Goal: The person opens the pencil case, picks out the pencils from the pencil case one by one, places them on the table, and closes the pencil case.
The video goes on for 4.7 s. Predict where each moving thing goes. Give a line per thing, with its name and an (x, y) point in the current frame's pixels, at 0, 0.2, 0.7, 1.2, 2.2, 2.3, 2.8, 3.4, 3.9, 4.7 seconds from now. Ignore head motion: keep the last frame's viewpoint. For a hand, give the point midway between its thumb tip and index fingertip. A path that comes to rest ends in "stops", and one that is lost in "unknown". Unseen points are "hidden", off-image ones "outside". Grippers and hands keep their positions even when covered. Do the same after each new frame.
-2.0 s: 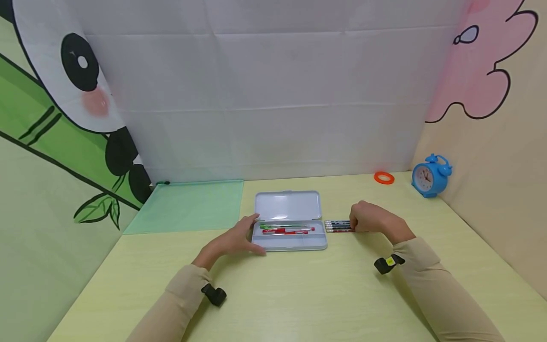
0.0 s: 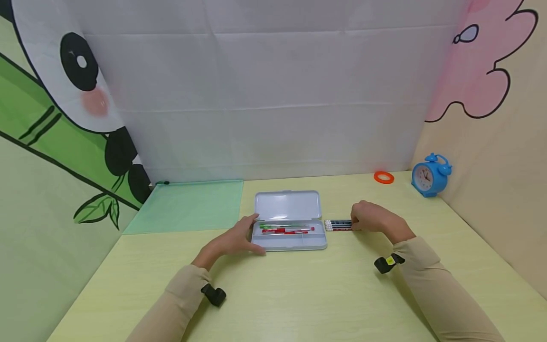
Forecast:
right hand: (345, 228) (344, 228) (343, 227) (336, 221) (317, 212) (314, 212) (310, 213) (311, 209) (311, 205) (311, 199)

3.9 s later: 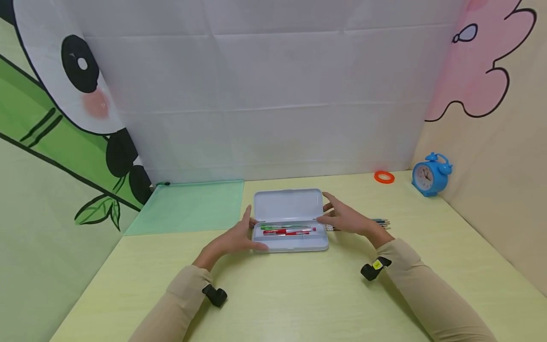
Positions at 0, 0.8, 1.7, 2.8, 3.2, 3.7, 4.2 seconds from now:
left hand: (252, 224) (255, 224) (252, 224) (254, 226) (256, 230) stops
right hand: (311, 205) (311, 199) (309, 215) (311, 235) stops

